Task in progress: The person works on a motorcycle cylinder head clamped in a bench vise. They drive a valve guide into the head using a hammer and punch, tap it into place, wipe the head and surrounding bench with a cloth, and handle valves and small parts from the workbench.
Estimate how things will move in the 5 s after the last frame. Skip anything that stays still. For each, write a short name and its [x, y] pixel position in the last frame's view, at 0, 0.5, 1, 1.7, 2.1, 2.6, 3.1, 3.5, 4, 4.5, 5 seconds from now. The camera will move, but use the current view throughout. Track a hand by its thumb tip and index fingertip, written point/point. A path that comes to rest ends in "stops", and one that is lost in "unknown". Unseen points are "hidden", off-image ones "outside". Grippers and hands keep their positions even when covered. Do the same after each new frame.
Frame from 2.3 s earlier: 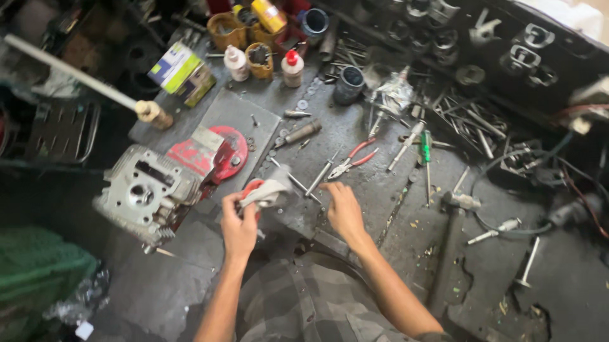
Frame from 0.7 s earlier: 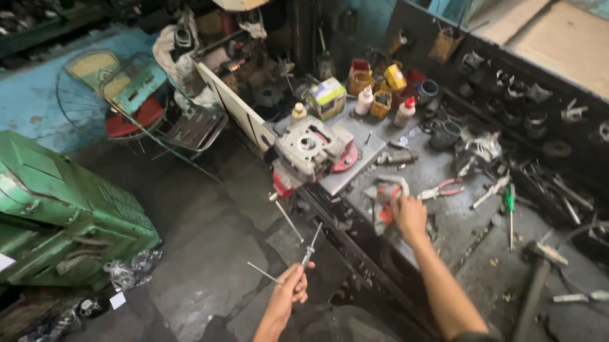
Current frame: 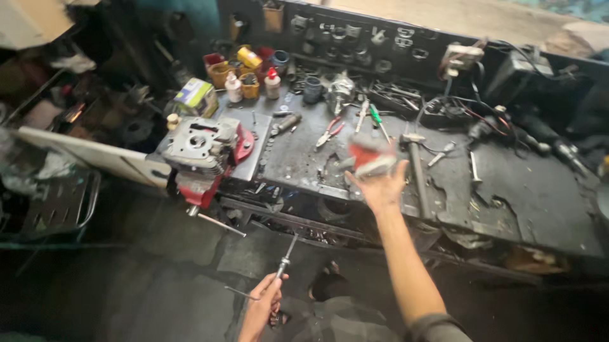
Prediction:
grey and red rag: [371, 160] [325, 300] outside [396, 341] outside [319, 287] [316, 171] [311, 160] stops
steel T-handle tool: [281, 271] [309, 311] outside outside [358, 312] [306, 291] [295, 276] [298, 249] [307, 217] [299, 212] [299, 211]
small round cutter head: [285, 260] hidden hidden hidden hidden hidden [308, 273] [309, 248] [320, 219] [313, 215] [316, 214]
left hand: [278, 282]/[285, 277] [312, 315]/[315, 300] outside/[372, 330] [388, 323]/[370, 306] [356, 301]/[351, 296] [302, 274]/[304, 286] [288, 261]/[293, 280] [287, 238]/[287, 257] [292, 201]/[297, 213] [285, 195]/[291, 205] [284, 193]/[294, 203]
right hand: [400, 161]/[382, 153] [324, 307]/[314, 292] outside outside [361, 339]/[349, 331] [320, 290]/[319, 283] [337, 170]/[353, 164] [313, 233]/[319, 260] [324, 208]/[327, 236] [317, 220]/[309, 220] [317, 214]/[313, 219]

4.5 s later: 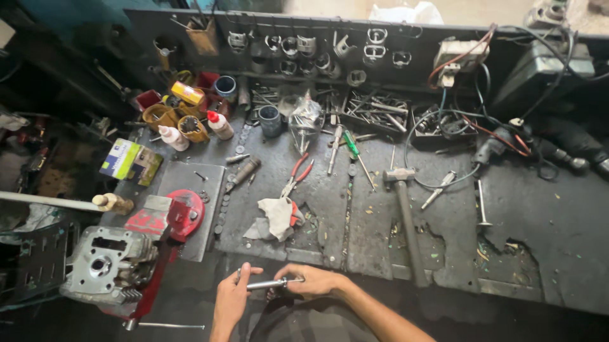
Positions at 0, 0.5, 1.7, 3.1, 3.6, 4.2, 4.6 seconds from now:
steel T-handle tool: [265, 284] [268, 278] [272, 273] [269, 270] [233, 236] [233, 235] [298, 251]
left hand: [247, 266]/[259, 270] [248, 260]/[264, 264] [255, 252]/[270, 260] [251, 250]/[267, 257] [223, 248]/[239, 237] [227, 247]/[236, 254] [289, 261]/[296, 266]
right hand: [289, 288]/[283, 283] [290, 279]/[288, 280] [290, 274]/[290, 272] [287, 274]/[288, 271] [318, 233]/[313, 240] [337, 236]/[328, 252] [334, 256]/[326, 274]

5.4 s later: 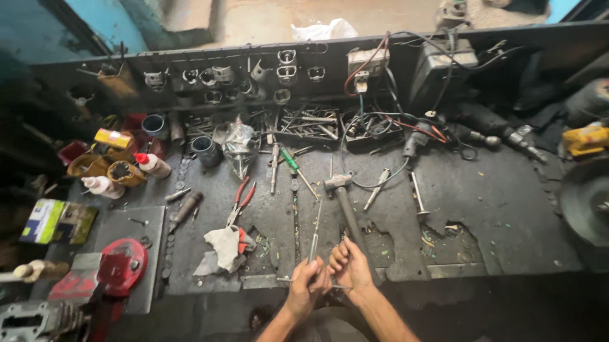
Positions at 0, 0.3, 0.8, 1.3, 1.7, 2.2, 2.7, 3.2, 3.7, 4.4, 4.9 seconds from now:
steel T-handle tool: [313, 249] [298, 244] [225, 234] [227, 242] [219, 255] stops
thick steel rod: [326, 132] [326, 132] [326, 132] [326, 132] [326, 132] [326, 132] hidden hidden hidden [323, 136] [314, 133]
left hand: [313, 261]/[316, 274] [296, 254]/[301, 265] [214, 232]/[234, 227] [219, 241]/[237, 245] [212, 252]/[226, 263] [209, 260]/[224, 271] [214, 254]/[227, 265] [216, 262]/[229, 269] [215, 259]/[227, 268] stops
right hand: [347, 239]/[346, 255] [333, 234]/[331, 244] [322, 224]/[313, 230] [304, 222]/[300, 225] [305, 212]/[304, 207] [319, 161]/[320, 159] [310, 128]/[313, 125] [320, 141]/[321, 125] [321, 147]/[314, 130] [324, 151]/[316, 136] [337, 123]/[337, 119]

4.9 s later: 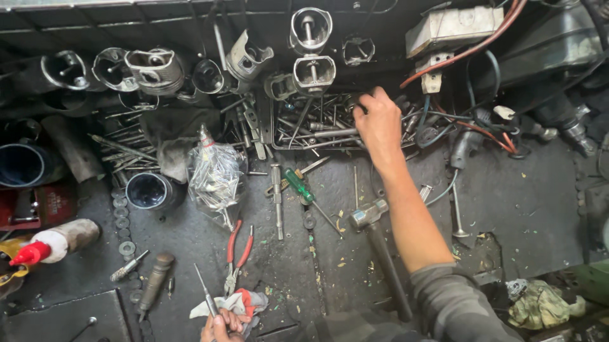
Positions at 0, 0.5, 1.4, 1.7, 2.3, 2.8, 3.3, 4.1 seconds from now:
steel T-handle tool: [211, 305] [214, 302] [218, 304] [217, 304] [218, 296] [216, 287] [205, 282] outside
small brass-toned cutter head: hidden hidden hidden hidden hidden [354, 100] [381, 202] [370, 287]
small stained piston: [361, 105] [284, 129] stops
left hand: [210, 306]/[226, 311] [214, 306]/[227, 312] [218, 309]/[233, 312] [218, 309]/[234, 311] [219, 302]/[234, 309] [219, 294]/[234, 299] [208, 288]/[223, 293] outside/[316, 341]
right hand: [358, 105]/[359, 97] [354, 107]/[354, 100] [342, 99]/[349, 94] [336, 93]/[340, 91] [338, 92]/[350, 92] [338, 100]/[354, 96] [387, 209]/[393, 194] [375, 292]/[363, 274]

